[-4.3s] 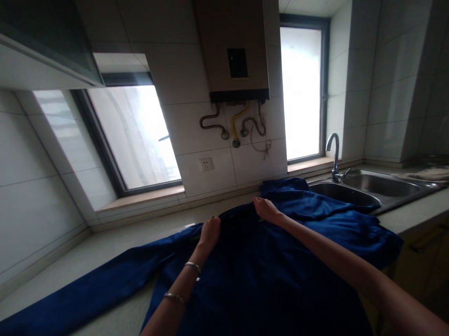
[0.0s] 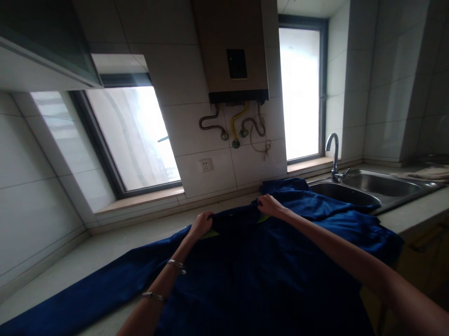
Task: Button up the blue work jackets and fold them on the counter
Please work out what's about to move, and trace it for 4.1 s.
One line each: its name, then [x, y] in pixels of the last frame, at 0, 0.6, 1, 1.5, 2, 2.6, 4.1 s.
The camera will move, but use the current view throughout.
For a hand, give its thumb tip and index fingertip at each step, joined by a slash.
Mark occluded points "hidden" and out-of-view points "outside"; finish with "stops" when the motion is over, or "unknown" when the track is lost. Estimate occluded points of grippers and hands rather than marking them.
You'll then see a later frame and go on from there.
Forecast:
blue work jacket with neon yellow chest stripes: [246, 276] [244, 274] [243, 273] [242, 276] [242, 275] [242, 273] [239, 258]
left hand: [209, 219]/[216, 215] [208, 219]/[209, 218] [208, 214]/[212, 212] [216, 210]/[216, 212] [219, 203]/[223, 200] [210, 208]/[212, 208] [221, 226]/[218, 219]
right hand: [260, 205]/[260, 205] [263, 204]/[256, 203] [257, 208]/[251, 203] [220, 223]/[218, 222] [218, 240]/[217, 237] [260, 210]/[255, 208] [232, 216]/[236, 208]

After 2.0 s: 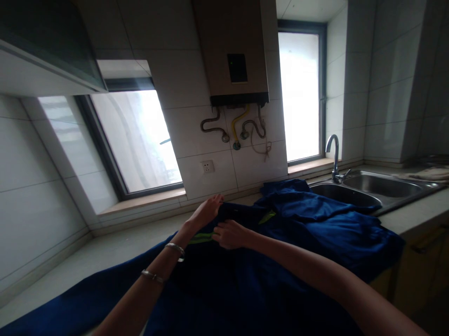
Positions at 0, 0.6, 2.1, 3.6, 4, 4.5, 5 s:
blue work jacket with neon yellow chest stripes: [243, 275] [244, 274] [240, 259] [240, 258] stops
left hand: [221, 204]/[224, 201] [212, 209]/[213, 209] [223, 227]/[219, 220] [225, 229]/[221, 222] [226, 229]/[221, 222] [224, 228]/[222, 219] [227, 230]/[229, 221]
right hand: [220, 241]/[219, 238] [261, 211]/[256, 210] [234, 218]/[238, 209] [227, 204]/[225, 200] [242, 196]/[244, 197] [242, 198]/[243, 198] [251, 200]/[253, 199]

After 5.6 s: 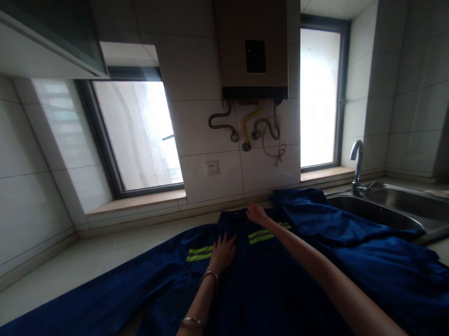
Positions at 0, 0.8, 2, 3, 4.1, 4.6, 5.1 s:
left hand: [234, 246]/[236, 236] [230, 242]/[226, 226] [195, 239]/[189, 236] [244, 249]/[243, 237] unknown
right hand: [249, 211]/[247, 210] [225, 206]/[224, 208] [228, 221]/[228, 215] [271, 212]/[268, 210] [228, 217]/[231, 217] [232, 218]/[237, 213] [236, 234]/[239, 225]

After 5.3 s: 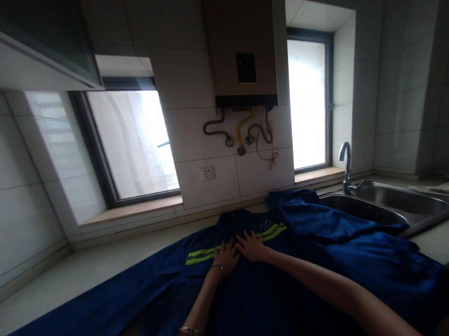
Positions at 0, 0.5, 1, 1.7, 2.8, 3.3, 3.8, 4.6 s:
blue work jacket with neon yellow chest stripes: [244, 283] [246, 283] [245, 280] [249, 288] hidden hidden [248, 292] [250, 297]
left hand: [241, 254]/[240, 244] [230, 250]/[225, 240] [231, 245]/[228, 237] [239, 258]/[233, 246] unknown

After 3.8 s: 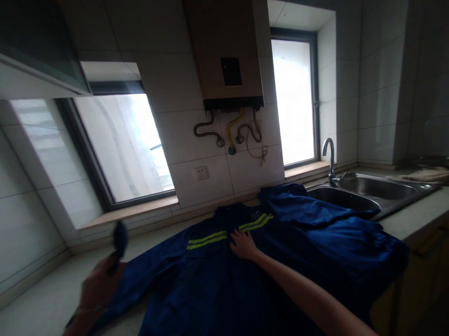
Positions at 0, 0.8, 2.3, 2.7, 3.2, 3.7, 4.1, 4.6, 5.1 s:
left hand: [135, 257]/[135, 255] [220, 286]/[219, 288] [170, 282]/[168, 268] [169, 280]/[170, 266] [195, 280]/[200, 280] [212, 281]/[214, 284] [219, 298]/[220, 303] [218, 304]/[225, 306] [218, 303]/[220, 302]
right hand: [231, 244]/[231, 234] [227, 265]/[219, 264] [226, 282]/[217, 288] [227, 280]/[218, 287] [227, 281]/[221, 286] [232, 265]/[222, 267] [226, 265]/[227, 263] [231, 262]/[227, 256] [233, 263]/[229, 259]

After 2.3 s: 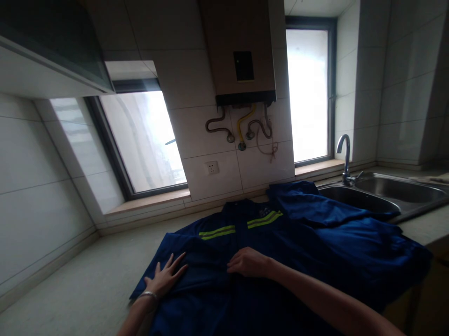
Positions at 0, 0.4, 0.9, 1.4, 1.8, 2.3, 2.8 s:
left hand: [184, 265]/[182, 253] [184, 263]/[184, 251] [207, 265]/[211, 266] [223, 267]/[224, 270] [230, 283]/[230, 288] [228, 288]/[234, 291] [228, 287]/[230, 287]
right hand: [236, 269]/[227, 274] [236, 268]/[228, 273] [237, 268]/[231, 272] [241, 255]/[232, 256] [235, 254]/[236, 253] [241, 252]/[236, 246] [243, 253]/[238, 249]

